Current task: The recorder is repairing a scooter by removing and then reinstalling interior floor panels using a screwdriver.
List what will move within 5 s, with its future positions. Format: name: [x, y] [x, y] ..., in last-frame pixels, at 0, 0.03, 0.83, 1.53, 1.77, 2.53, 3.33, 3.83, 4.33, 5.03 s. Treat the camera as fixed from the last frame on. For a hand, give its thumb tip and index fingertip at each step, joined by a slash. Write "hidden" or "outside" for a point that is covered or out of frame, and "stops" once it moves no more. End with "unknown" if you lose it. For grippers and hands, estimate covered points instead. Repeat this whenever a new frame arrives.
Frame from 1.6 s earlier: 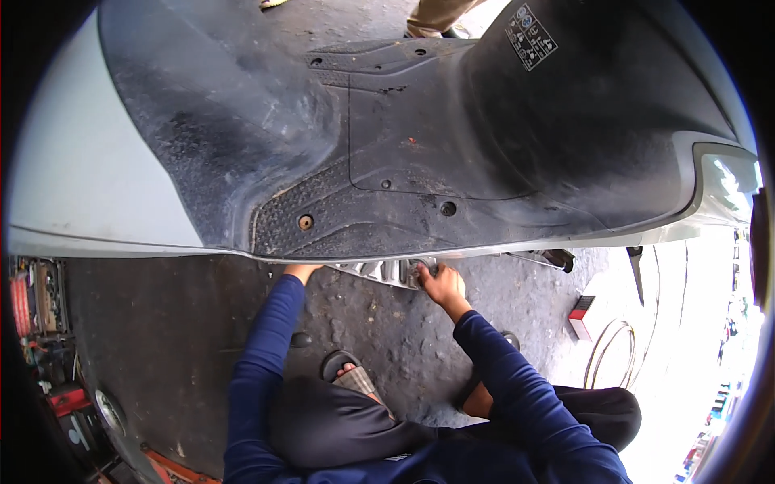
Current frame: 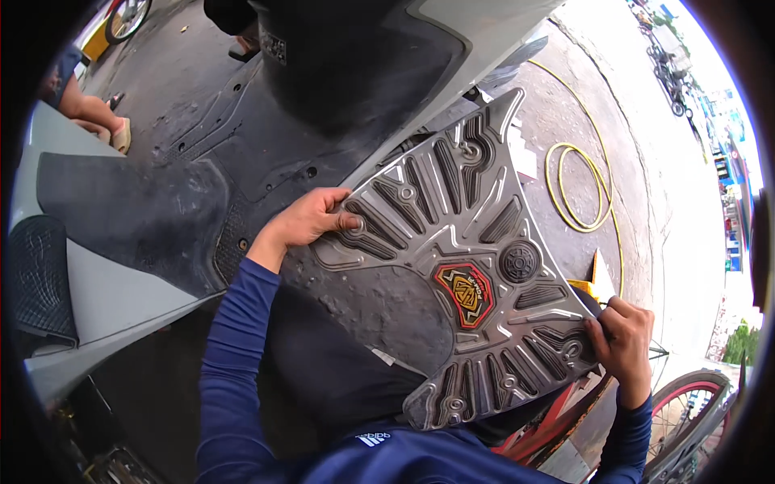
chrome floor plate with red emblem: [475, 269] [471, 267] [345, 211] [228, 146] [229, 165] [241, 164] [238, 163] [242, 161] [246, 161] [259, 156]
left hand: [362, 220]/[371, 208] [352, 224]/[362, 206] [328, 322]/[329, 302] [246, 269]/[254, 252] [238, 283]/[240, 271] [256, 281]/[235, 271] [250, 257]/[242, 253] [254, 258]/[242, 250] [186, 127]/[183, 122] [231, 133]/[198, 133]
right hand: [587, 320]/[606, 329] [590, 316]/[610, 324] [561, 83]/[621, 98] [326, 76]/[376, 78] [317, 114]/[352, 120] [351, 195]/[328, 163] [320, 167]/[317, 166] [325, 174]/[325, 170] [231, 102]/[236, 94] [229, 76]/[228, 71]

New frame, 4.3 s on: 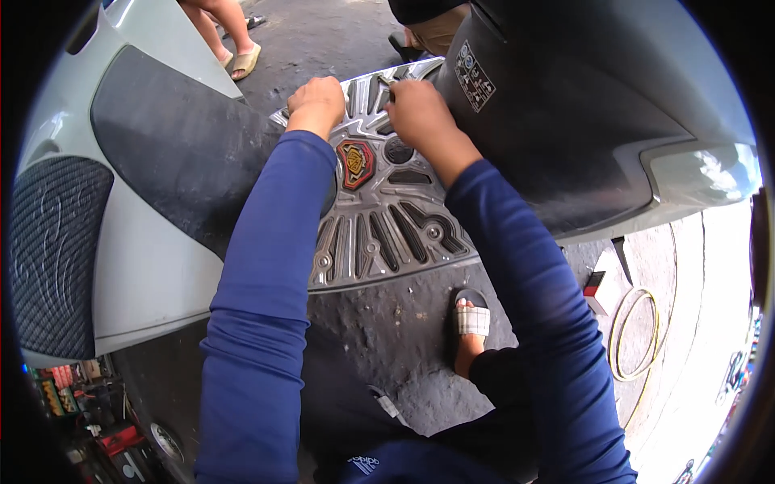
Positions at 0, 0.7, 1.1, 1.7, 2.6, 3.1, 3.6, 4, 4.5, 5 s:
black-handled screwdriver: hidden hidden hidden hidden [561, 193] [507, 175] [432, 137] [441, 144] [419, 149] [403, 145]
left hand: [330, 101]/[329, 94] [372, 132]/[337, 111] [361, 126]/[333, 103] [345, 354]/[342, 346] [421, 248]/[415, 215] [433, 231]/[432, 219] [443, 225]/[435, 207] [444, 223]/[451, 208] [429, 218]/[430, 209] [431, 218]/[430, 213]
right hand: [388, 106]/[395, 100] [393, 75]/[394, 70] [390, 89]/[397, 81] [399, 88]/[400, 82] [508, 210]/[512, 213] [468, 195]/[482, 191] [425, 185]/[437, 170] [436, 188]/[464, 189] [428, 195]/[444, 185] [418, 193]/[441, 189]

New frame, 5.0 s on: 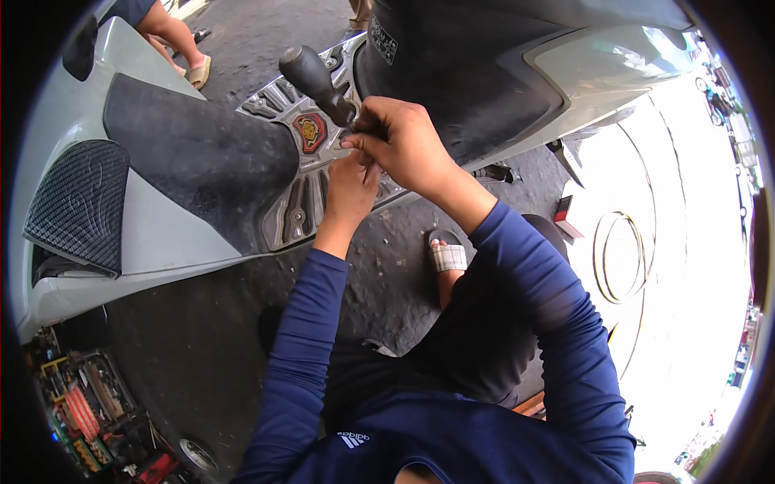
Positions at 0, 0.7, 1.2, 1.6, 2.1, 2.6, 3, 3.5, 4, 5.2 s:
black-handled screwdriver: [340, 109] [342, 123] [337, 109] [359, 102] [239, 153] [243, 170] [230, 175] [248, 187] [229, 186] [227, 47]
left hand: [375, 162]/[374, 158] [381, 164]/[376, 166] [381, 166]/[378, 162] [384, 162]/[382, 157] [295, 209]/[293, 204] [297, 215]/[293, 208] [300, 210]/[295, 206] [297, 214]/[294, 207] [287, 225]/[281, 221] [327, 135]/[296, 124]
right hand: [350, 137]/[368, 129] [349, 160]/[372, 143] [351, 136]/[369, 128] [355, 138]/[370, 122] [251, 182]/[265, 175] [251, 195]/[265, 187] [241, 192]/[248, 189] [265, 213]/[268, 200] [250, 201]/[262, 184] [227, 60]/[230, 66]

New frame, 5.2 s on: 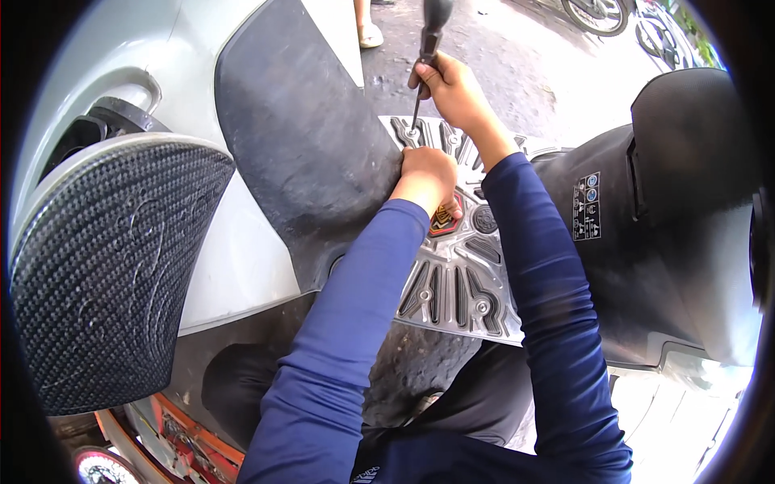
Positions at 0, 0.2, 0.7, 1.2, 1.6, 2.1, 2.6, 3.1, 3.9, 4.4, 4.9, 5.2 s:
black-handled screwdriver: [427, 51] [379, 83] [408, 46] [406, 42] [517, 40] [542, 66] [536, 63] [545, 73] [539, 67] [548, 79] [533, 68] [538, 62]
left hand: [455, 218]/[434, 180] [453, 215]/[435, 177] [454, 219]/[441, 177] [455, 216]/[442, 179] [474, 123]/[463, 105] [507, 138]/[506, 133] [511, 138]/[510, 135] [517, 135]/[518, 126] [518, 121]/[524, 116] [519, 122]/[520, 120] [522, 121]/[524, 122] [524, 123]/[527, 123]
right hand: [418, 65]/[416, 73] [383, 94]/[382, 101] [394, 67]/[402, 65] [391, 67]/[398, 65] [498, 39]/[497, 43] [529, 80]/[526, 83] [526, 82]/[524, 85] [519, 85]/[526, 92] [516, 84]/[528, 92] [528, 70]/[561, 64] [539, 47]/[542, 38] [542, 43]/[545, 38]

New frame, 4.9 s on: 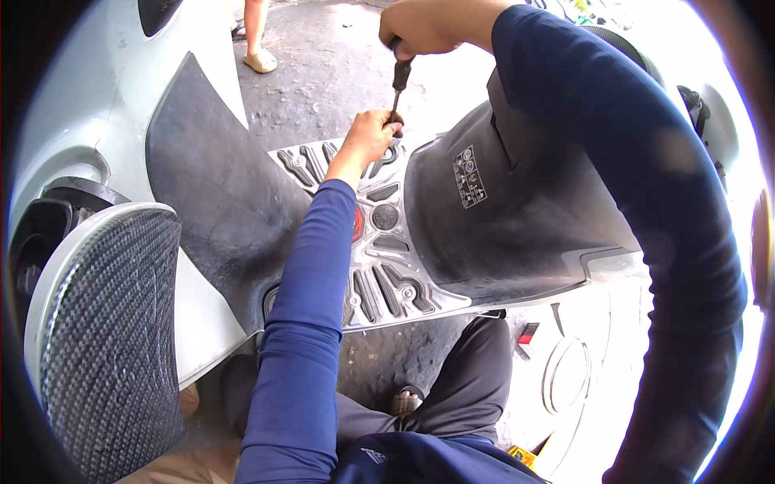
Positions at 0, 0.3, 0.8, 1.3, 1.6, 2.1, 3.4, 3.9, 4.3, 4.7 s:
left hand: [398, 122]/[400, 122] [400, 123]/[402, 122] [395, 127]/[399, 125] [440, 66]/[407, 47] [432, 62]/[420, 65] [415, 114]/[409, 112] [306, 294]/[299, 281] [304, 294]/[303, 285] [312, 307]/[311, 295] [329, 310]/[328, 293]
right hand: [404, 54]/[406, 45] [407, 50]/[409, 44] [400, 54]/[409, 46] [389, 57]/[393, 50] [393, 42]/[394, 47] [375, 20]/[380, 21] [307, 306]/[294, 292] [289, 316]/[291, 301] [319, 334]/[303, 322] [316, 311]/[314, 299]

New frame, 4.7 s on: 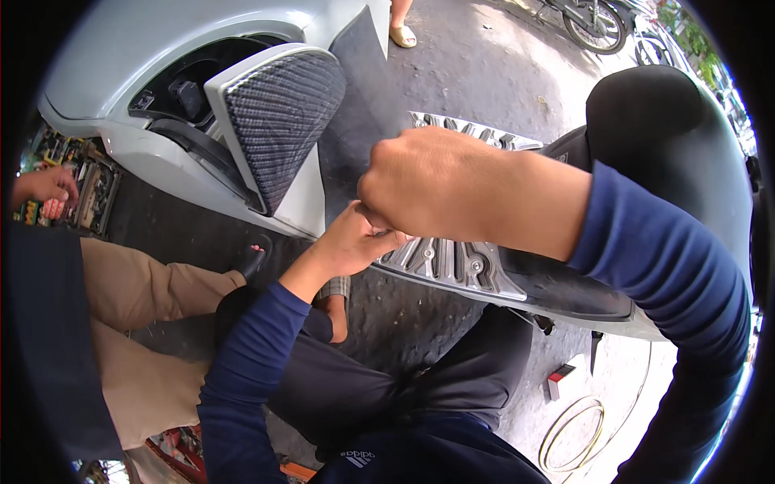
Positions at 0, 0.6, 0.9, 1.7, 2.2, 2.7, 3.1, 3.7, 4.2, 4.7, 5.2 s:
black-handled screwdriver: hidden hidden hidden [519, 223] hidden hidden hidden hidden hidden [527, 222] [448, 120]
left hand: [407, 235]/[410, 224] [394, 235]/[395, 228] [385, 237]/[384, 222] [487, 269]/[477, 263] [505, 257]/[505, 252] [502, 257]/[508, 252] [497, 257]/[503, 250] [496, 261]/[499, 256] [491, 263]/[499, 260] [538, 268]/[532, 239] [527, 294]/[548, 259]
right hand: [402, 212]/[404, 204] [373, 216]/[363, 190] [388, 219]/[380, 206] [569, 220]/[547, 191] [561, 253]/[560, 228] [550, 262]/[559, 249] [545, 249]/[548, 230] [550, 258]/[547, 240] [560, 273]/[557, 253] [546, 254]/[547, 226] [530, 276]/[548, 254]

